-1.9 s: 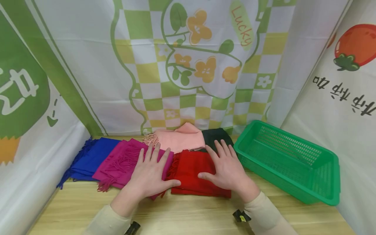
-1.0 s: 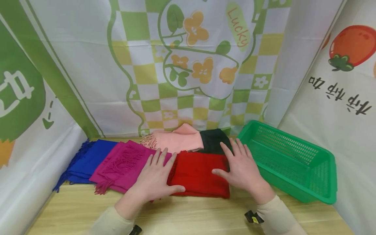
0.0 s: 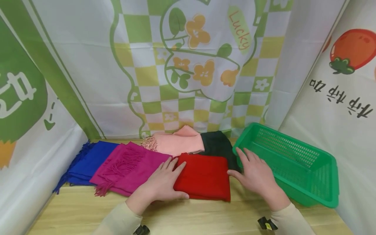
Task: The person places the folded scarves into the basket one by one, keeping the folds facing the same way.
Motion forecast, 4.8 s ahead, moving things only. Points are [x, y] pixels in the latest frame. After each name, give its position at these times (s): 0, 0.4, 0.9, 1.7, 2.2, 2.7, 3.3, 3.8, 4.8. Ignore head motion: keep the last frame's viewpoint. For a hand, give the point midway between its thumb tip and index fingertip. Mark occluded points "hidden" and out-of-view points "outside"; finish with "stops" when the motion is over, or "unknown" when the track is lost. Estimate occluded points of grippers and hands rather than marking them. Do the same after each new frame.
green plastic basket: [287, 164] [287, 164] [286, 165] [286, 164] [285, 163] [283, 159] [282, 157] [282, 156] [280, 155]
right hand: [227, 158] [229, 158] [234, 158] [237, 158] [237, 158] [237, 158] [237, 159] [237, 159] [238, 162]

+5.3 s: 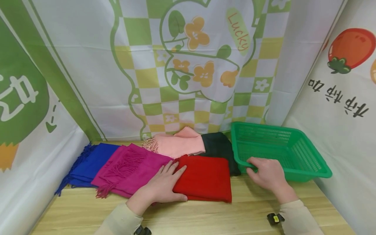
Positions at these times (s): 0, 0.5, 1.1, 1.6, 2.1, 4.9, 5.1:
right hand: [241, 164] [240, 166] [243, 168] [238, 172] [236, 170] [238, 168] [237, 167]

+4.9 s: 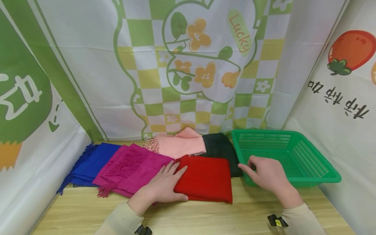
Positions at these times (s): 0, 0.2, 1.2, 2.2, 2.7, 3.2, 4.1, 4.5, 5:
right hand: [239, 169] [238, 167] [231, 163] [225, 169] [221, 173] [218, 175] [213, 180] stops

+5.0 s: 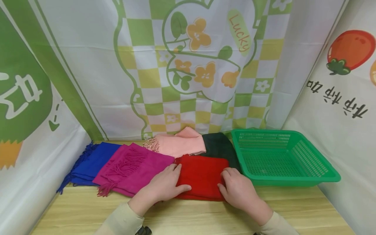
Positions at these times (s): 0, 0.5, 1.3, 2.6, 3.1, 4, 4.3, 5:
left hand: [181, 175] [178, 174] [176, 176] [177, 176] [179, 175] [177, 172] [176, 170] [175, 166]
right hand: [215, 180] [217, 180] [220, 174] [216, 175] [216, 176] [214, 174] [212, 173] [215, 169]

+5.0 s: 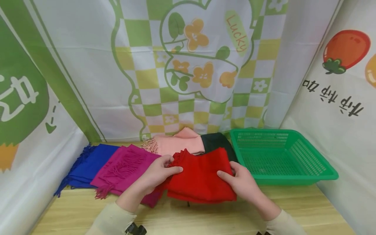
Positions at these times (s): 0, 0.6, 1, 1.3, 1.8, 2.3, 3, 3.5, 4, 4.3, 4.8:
folded red scarf: [200, 177] [209, 170] [216, 165] [221, 160] [229, 156] [238, 154] [250, 151] [256, 152] [262, 153] [265, 154] [270, 155]
left hand: [174, 167] [181, 162] [188, 157] [193, 154] [200, 150] [209, 146] [220, 144] [227, 143] [233, 146] [236, 145] [244, 147]
right hand: [214, 169] [223, 163] [229, 158] [234, 153] [241, 151] [249, 148] [259, 145] [264, 146] [270, 148] [272, 149] [279, 150]

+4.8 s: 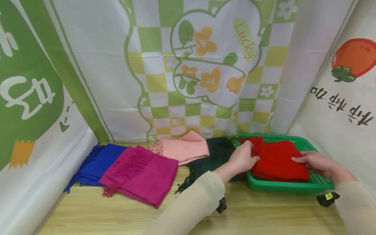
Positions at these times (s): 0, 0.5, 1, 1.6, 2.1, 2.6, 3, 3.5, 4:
left hand: [249, 152] [252, 151] [252, 153] [254, 154] [254, 154] [254, 155] [256, 158] stops
right hand: [285, 156] [288, 159] [284, 164] [283, 165] [285, 164] [284, 163] [287, 161] [287, 165] [288, 166]

